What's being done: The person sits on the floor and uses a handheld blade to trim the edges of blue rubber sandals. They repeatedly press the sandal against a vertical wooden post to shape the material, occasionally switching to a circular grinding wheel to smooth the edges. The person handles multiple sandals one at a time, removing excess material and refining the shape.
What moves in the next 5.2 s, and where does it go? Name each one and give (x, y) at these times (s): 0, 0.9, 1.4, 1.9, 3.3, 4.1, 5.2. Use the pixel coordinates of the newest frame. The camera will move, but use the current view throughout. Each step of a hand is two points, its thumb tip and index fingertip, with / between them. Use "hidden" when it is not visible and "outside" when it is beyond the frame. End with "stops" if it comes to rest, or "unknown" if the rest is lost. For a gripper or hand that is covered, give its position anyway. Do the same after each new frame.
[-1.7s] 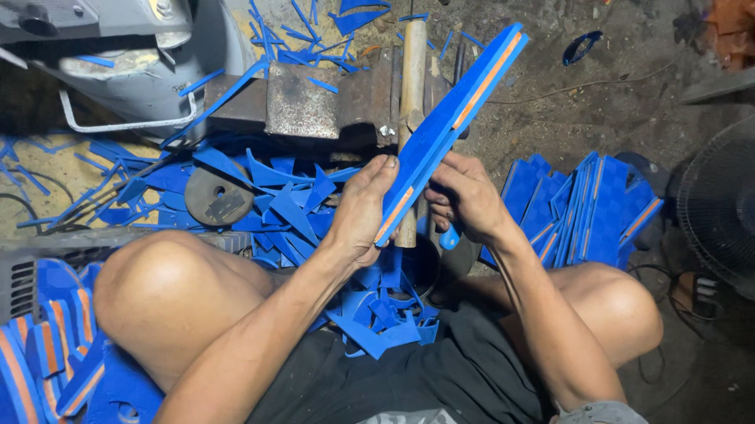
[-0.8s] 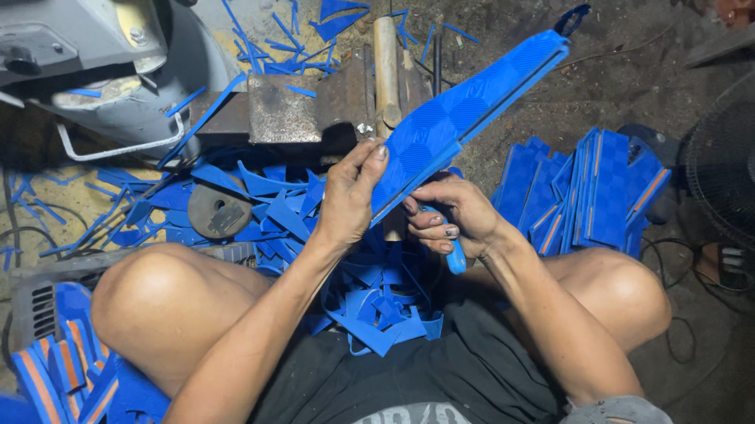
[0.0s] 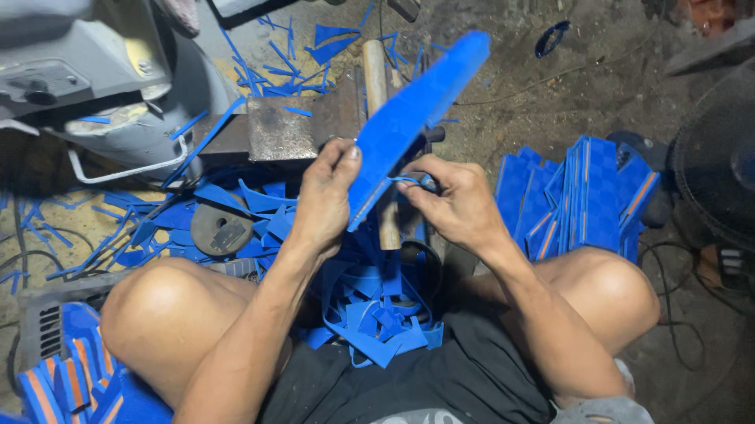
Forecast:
blue rubber sandal piece with orange stripe: (407, 118) (362, 157) (350, 197) (365, 219) (374, 207) (401, 182) (405, 192)
blue-handled knife: (425, 184) (464, 258) (453, 219) (401, 175) (404, 251) (433, 286) (443, 231)
left hand: (358, 152)/(371, 151) (326, 155)/(337, 143) (329, 204)/(352, 202) (349, 209)/(361, 225) (349, 205)/(369, 216) (363, 196)/(383, 187) (381, 189)/(380, 175)
right hand: (406, 191)/(406, 178) (478, 174)/(492, 184) (441, 221)/(431, 212) (399, 172)/(402, 169) (392, 188)/(381, 198) (397, 223)/(399, 244) (413, 233)/(413, 204)

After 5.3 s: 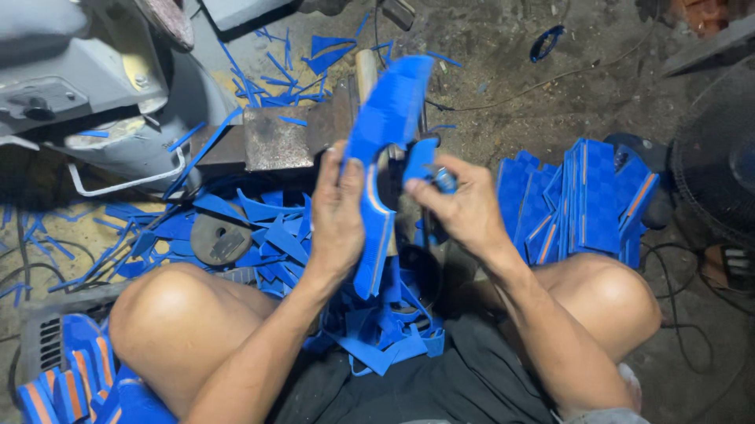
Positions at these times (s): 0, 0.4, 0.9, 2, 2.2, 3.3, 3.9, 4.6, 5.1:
blue rubber sandal piece with orange stripe: (377, 165) (360, 204) (363, 216) (373, 226) (384, 238) (53, 422) hidden hidden hidden
blue-handled knife: (442, 183) (407, 183) (390, 188) (403, 157) (430, 135) (447, 155) hidden hidden hidden
round gray grinding wheel: (221, 236) (221, 236) (221, 236) (221, 236) (221, 236) (229, 225) (231, 207) (325, 251) (290, 236)
small rectangular whetstone: (226, 249) (226, 249) (226, 249) (226, 249) (226, 249) hidden hidden (319, 263) hidden
left hand: (351, 164)/(360, 150) (341, 153)/(351, 143) (345, 160)/(358, 152) (359, 167)/(374, 162) (375, 173)/(388, 167) (244, 217)/(221, 210) (230, 219)/(216, 212) (316, 238)/(308, 221) (276, 229)/(272, 202)
right hand: (407, 185)/(411, 177) (397, 185)/(403, 173) (390, 199)/(387, 163) (412, 171)/(408, 144) (415, 139)/(424, 130) (421, 158)/(427, 163) (430, 263)/(431, 253) (405, 270)/(399, 260) (404, 279)/(393, 261)

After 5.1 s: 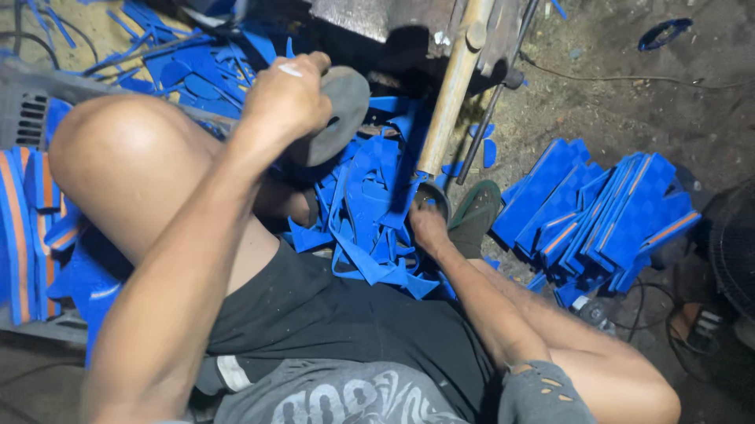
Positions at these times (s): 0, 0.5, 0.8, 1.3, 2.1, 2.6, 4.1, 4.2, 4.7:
blue-handled knife: hidden (543, 146) (505, 63) (534, 48) (491, 41) (474, 49) hidden hidden hidden
round gray grinding wheel: (330, 115) (458, 60) (471, 4) outside outside stops
left hand: (320, 98)/(326, 65) (417, 19)/(424, 17) outside (437, 15)/outside outside outside outside stops
right hand: (413, 220)/(409, 198) (535, 166)/(546, 137) (510, 104)/(512, 64) (531, 64)/(542, 34) (496, 86)/(496, 42) (490, 81)/(482, 39) (498, 80)/(490, 40) (495, 81)/(486, 42) (497, 74)/(491, 37)

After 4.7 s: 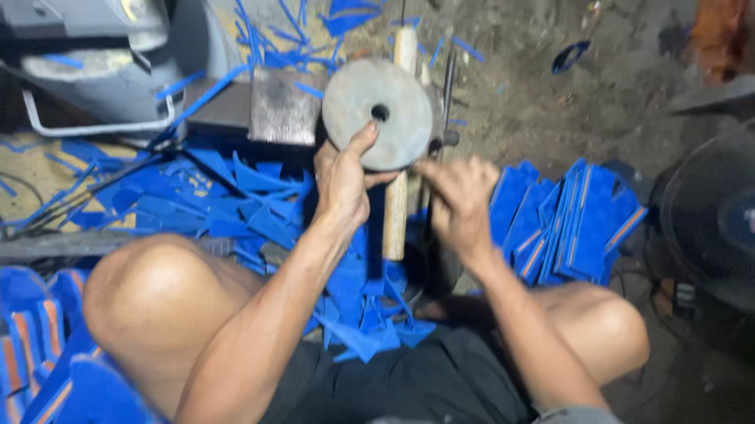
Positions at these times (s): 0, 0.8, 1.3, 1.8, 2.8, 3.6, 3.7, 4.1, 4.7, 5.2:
blue-handled knife: hidden hidden (428, 280) (397, 289) (425, 365) (466, 350) (464, 346) (510, 337) (443, 166) hidden
round gray grinding wheel: (379, 114) (437, 278) (413, 264) (382, 269) (400, 285) (407, 285) (408, 286) (450, 305) (388, 133) (383, 127)
left hand: (372, 127)/(366, 116) (428, 296)/(415, 270) (403, 283)/(384, 282) (386, 291)/(371, 271) (396, 309)/(386, 290) (408, 303)/(401, 284) (408, 301)/(404, 283) (438, 315)/(426, 293) (362, 108)/(358, 95) (369, 103)/(357, 95)
right hand: (436, 180)/(422, 156) (401, 278)/(402, 264) (422, 279)/(425, 270) (384, 302)/(394, 271) (409, 338)/(405, 340) (455, 332)/(452, 330) (455, 329)/(452, 327) (515, 316)/(501, 304) (452, 190)/(450, 169) (442, 187)/(427, 164)

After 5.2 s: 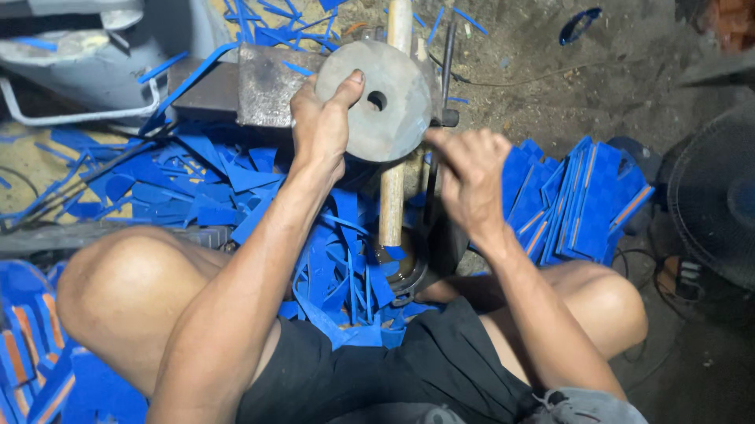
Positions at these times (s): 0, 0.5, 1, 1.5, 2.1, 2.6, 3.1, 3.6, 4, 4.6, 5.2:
blue-handled knife: hidden hidden hidden hidden hidden hidden (429, 132) (430, 126) hidden hidden (427, 185)
right hand: (439, 164)/(422, 140) (439, 168)/(422, 142) (438, 167)/(428, 146) (440, 165)/(428, 147) (437, 166)/(426, 148) (437, 163)/(427, 148) (438, 171)/(425, 151) (436, 167)/(425, 145) (436, 166)/(423, 147) (465, 133)/(459, 115) (429, 157)/(433, 150)

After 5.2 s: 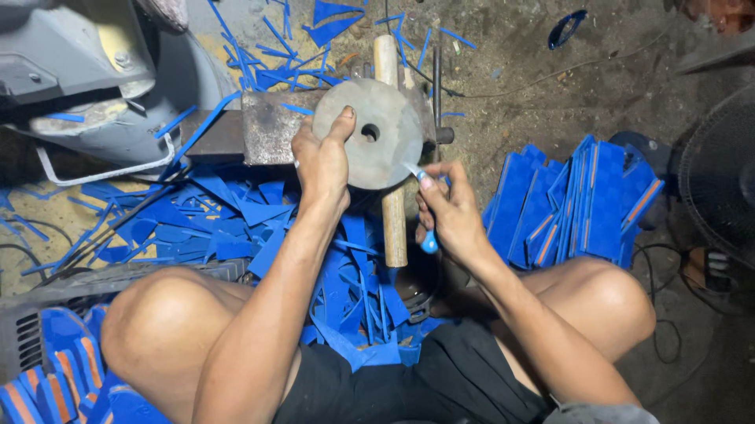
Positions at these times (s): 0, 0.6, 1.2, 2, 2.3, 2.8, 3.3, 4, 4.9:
blue-handled knife: (426, 203) (426, 184) (422, 204) (419, 203) (431, 178) (414, 167) hidden hidden (432, 159)
round gray grinding wheel: (369, 133) (369, 133) (368, 134) (368, 133) (368, 133) (367, 133) (367, 131) (243, 185) (376, 130)
left hand: (349, 114)/(338, 108) (349, 114)/(340, 109) (350, 114)/(338, 107) (348, 113)/(332, 99) (349, 113)/(337, 106) (347, 113)/(333, 107) (348, 111)/(335, 99) (223, 160)/(197, 158) (372, 125)/(325, 115)
right hand: (425, 176)/(428, 169) (424, 174)/(429, 172) (423, 175)/(429, 172) (419, 174)/(422, 170) (433, 161)/(439, 159) (428, 188)/(421, 167) (441, 181)/(428, 162) (274, 283)/(270, 263) (433, 179)/(422, 165)

